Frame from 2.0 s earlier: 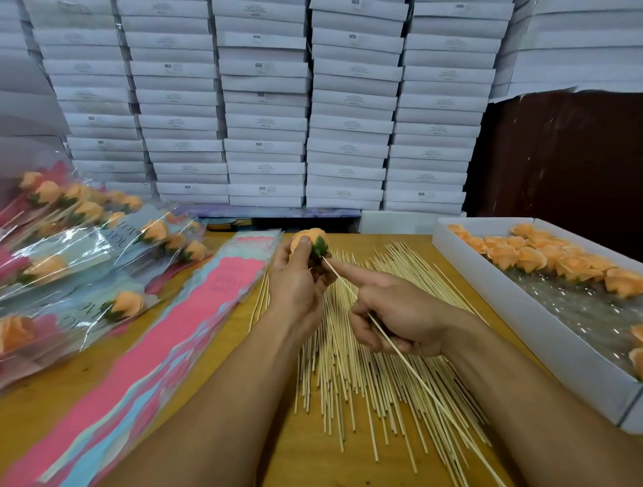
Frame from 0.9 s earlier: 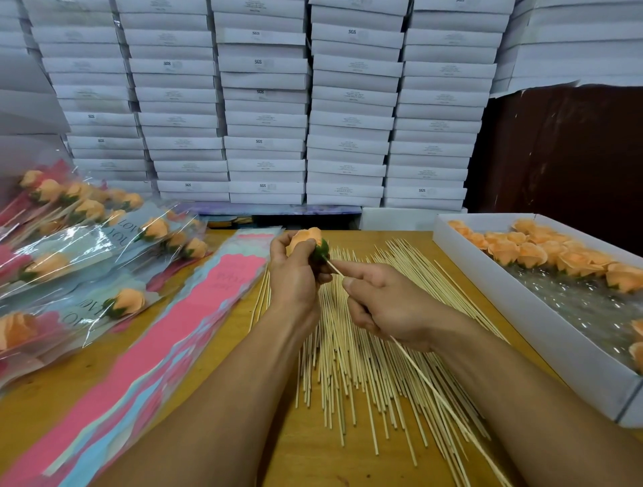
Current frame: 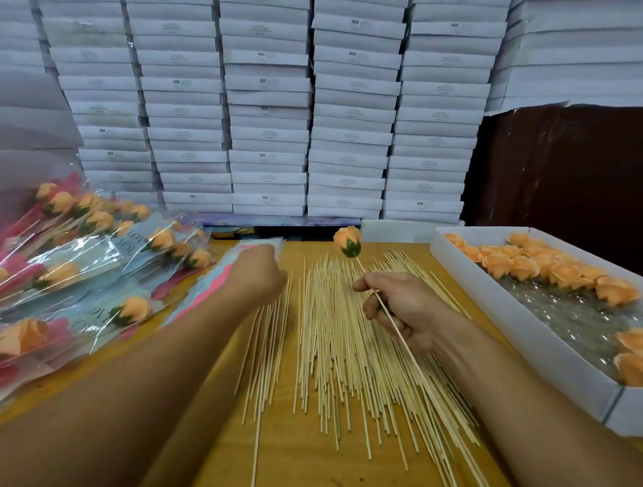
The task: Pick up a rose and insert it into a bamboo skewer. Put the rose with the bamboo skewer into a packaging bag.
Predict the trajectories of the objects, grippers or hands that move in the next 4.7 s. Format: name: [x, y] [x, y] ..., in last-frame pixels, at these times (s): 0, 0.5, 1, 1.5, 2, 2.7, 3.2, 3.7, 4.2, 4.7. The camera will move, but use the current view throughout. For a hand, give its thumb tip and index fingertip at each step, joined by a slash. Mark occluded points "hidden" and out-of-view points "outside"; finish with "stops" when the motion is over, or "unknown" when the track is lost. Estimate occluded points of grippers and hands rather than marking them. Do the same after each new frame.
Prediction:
orange rose head: [348, 241] [347, 239] [345, 243] [360, 241] [381, 234] [371, 232] [358, 242] [347, 247] [370, 219] [382, 178]
bamboo skewer: [407, 347] [399, 341] [402, 343] [405, 345] [404, 335] [405, 336] [400, 343] [399, 348] [393, 304] [369, 259]
pink packaging bag: [206, 293] [226, 297] [199, 322] [209, 357] [317, 393] [326, 377] [331, 392] [336, 396] [313, 404] [297, 418]
left hand: [280, 269]/[272, 255] [254, 288]/[238, 292] [235, 284]/[227, 289] [274, 258]/[262, 274] [366, 313]/[369, 308] [330, 281]/[302, 240] [324, 280]/[323, 267] [323, 287]/[316, 288] [329, 306]/[321, 301] [332, 326]/[331, 320]
right hand: [366, 276]/[354, 290] [367, 276]/[353, 290] [366, 277]/[353, 292] [369, 283]/[361, 287] [360, 298]/[373, 288] [349, 302]/[364, 289] [340, 322]/[359, 301] [334, 323]/[345, 315] [373, 263]/[362, 259] [370, 220]/[356, 209]

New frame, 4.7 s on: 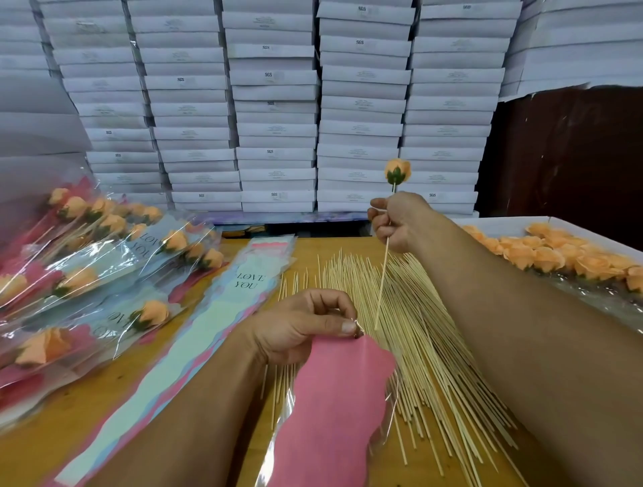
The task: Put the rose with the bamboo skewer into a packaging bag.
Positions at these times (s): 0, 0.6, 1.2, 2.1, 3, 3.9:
orange rose head: [398, 172] [401, 178] [349, 220] [366, 274] [364, 303] [398, 277]
bamboo skewer: [386, 256] [378, 263] [354, 315] hidden hidden hidden
pink packaging bag: [330, 427] [333, 431] [352, 401] [366, 429] [355, 423] [322, 399]
left hand: [356, 329]/[355, 322] [359, 328]/[359, 322] [355, 298]/[341, 291] [362, 310]/[361, 308] [359, 288]/[349, 289] [370, 298]/[376, 313]
right hand: [386, 216]/[372, 205] [385, 231]/[371, 216] [342, 273]/[329, 278] [364, 265]/[361, 259] [353, 257]/[353, 288] [404, 244]/[398, 261]

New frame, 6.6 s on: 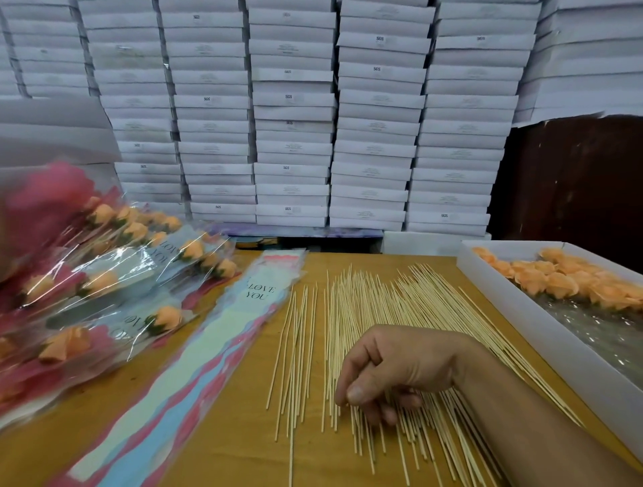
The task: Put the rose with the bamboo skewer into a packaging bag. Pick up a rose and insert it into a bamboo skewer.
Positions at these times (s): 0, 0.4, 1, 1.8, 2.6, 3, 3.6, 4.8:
orange rose head: hidden hidden hidden hidden outside [489, 277] [395, 290] [365, 273]

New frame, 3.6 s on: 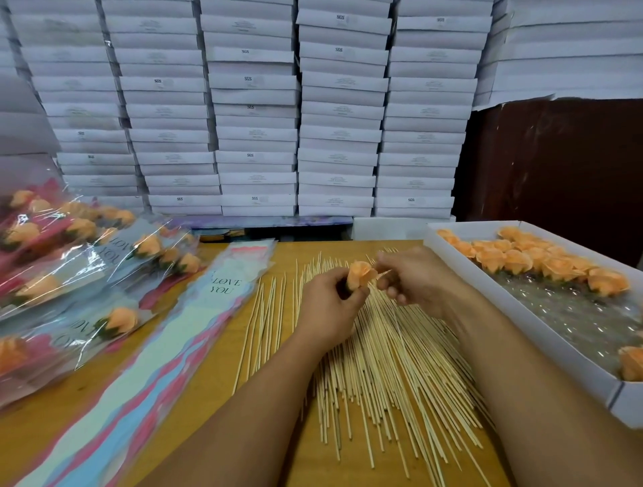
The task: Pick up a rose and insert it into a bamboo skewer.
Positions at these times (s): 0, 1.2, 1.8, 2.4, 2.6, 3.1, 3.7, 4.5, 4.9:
orange rose head: [361, 275] [331, 260] [337, 251] [327, 254] [305, 247] [301, 247] [348, 252] [301, 247] [303, 243]
bamboo skewer: hidden [379, 372] [385, 367] [445, 317] [322, 183] hidden hidden hidden hidden
bamboo skewer: hidden hidden hidden hidden hidden [368, 327] [415, 351] [406, 355] [378, 361]
left hand: [366, 285]/[366, 280] [324, 253]/[330, 248] [330, 250]/[333, 237] [319, 250]/[322, 239] [298, 245]/[312, 243] [292, 244]/[299, 243] [340, 251]/[347, 239] [296, 244]/[297, 237] [299, 243]/[299, 234]
right hand: [377, 259]/[372, 276] [339, 286]/[339, 281] [338, 276]/[334, 273] [362, 278]/[352, 281] [383, 285]/[378, 298] [389, 338]/[400, 365] [367, 290]/[351, 260] [346, 278]/[324, 276] [337, 280]/[316, 250]

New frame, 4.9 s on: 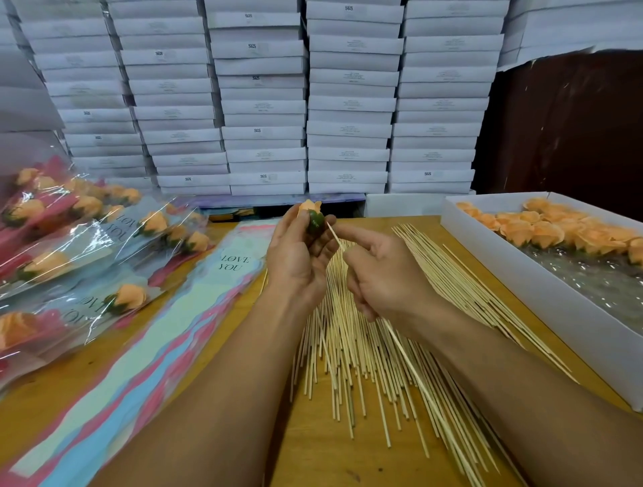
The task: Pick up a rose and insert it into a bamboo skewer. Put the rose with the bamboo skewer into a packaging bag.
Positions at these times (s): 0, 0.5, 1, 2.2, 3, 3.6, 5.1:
orange rose head: [311, 215] [316, 212] [318, 209] [331, 219] [349, 218] [346, 227] [359, 207]
bamboo skewer: [394, 336] [397, 337] [393, 334] [396, 339] [416, 323] [422, 330] [438, 319]
pale green LOVE YOU packaging bag: [161, 325] [161, 325] [161, 325] [161, 325] [198, 301] [223, 285] [379, 373]
left hand: [308, 214]/[307, 206] [314, 212]/[312, 203] [317, 211]/[314, 201] [333, 220]/[331, 206] [271, 225]/[264, 221] [239, 265]/[233, 272] [338, 227]/[310, 233]
right hand: [348, 252]/[325, 220] [336, 250]/[322, 217] [336, 252]/[322, 214] [349, 250]/[324, 237] [365, 244]/[355, 263] [365, 253]/[355, 271] [355, 264]/[372, 256]

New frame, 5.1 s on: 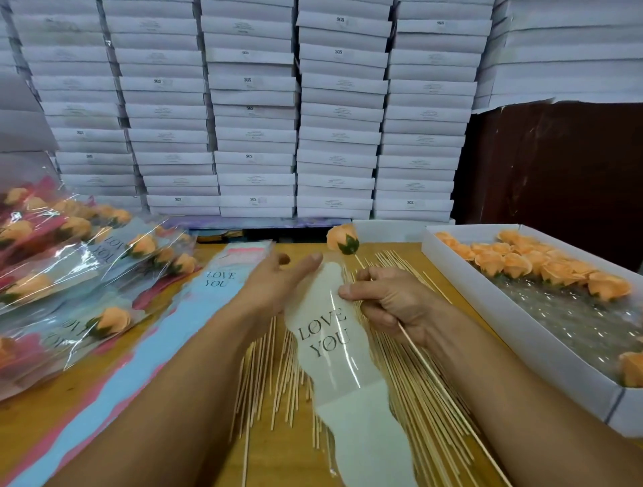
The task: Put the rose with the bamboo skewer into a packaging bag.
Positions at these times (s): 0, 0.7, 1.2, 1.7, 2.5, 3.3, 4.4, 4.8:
orange rose head: [343, 239] [357, 247] [367, 253] [357, 259] [419, 171] [354, 222] [338, 283] [341, 297]
bamboo skewer: [415, 347] [407, 354] [397, 360] [398, 364] [377, 251] [325, 327] [339, 392] [350, 395]
pale green LOVE YOU packaging bag: [357, 402] [341, 416] [354, 419] [359, 426] [244, 470] [291, 461] [319, 471] [338, 454]
left hand: [323, 257]/[296, 260] [307, 294]/[301, 286] [313, 297]/[316, 289] [303, 288]/[303, 288] [324, 327]/[328, 323] [324, 309]/[325, 304] [333, 314]/[331, 308] [330, 302]/[328, 298]
right hand: [338, 293]/[354, 285] [335, 314]/[364, 292] [337, 323]/[360, 301] [335, 327]/[353, 309] [405, 213]/[390, 207] [336, 259]/[322, 271] [331, 268]/[338, 267] [333, 257]/[328, 283]

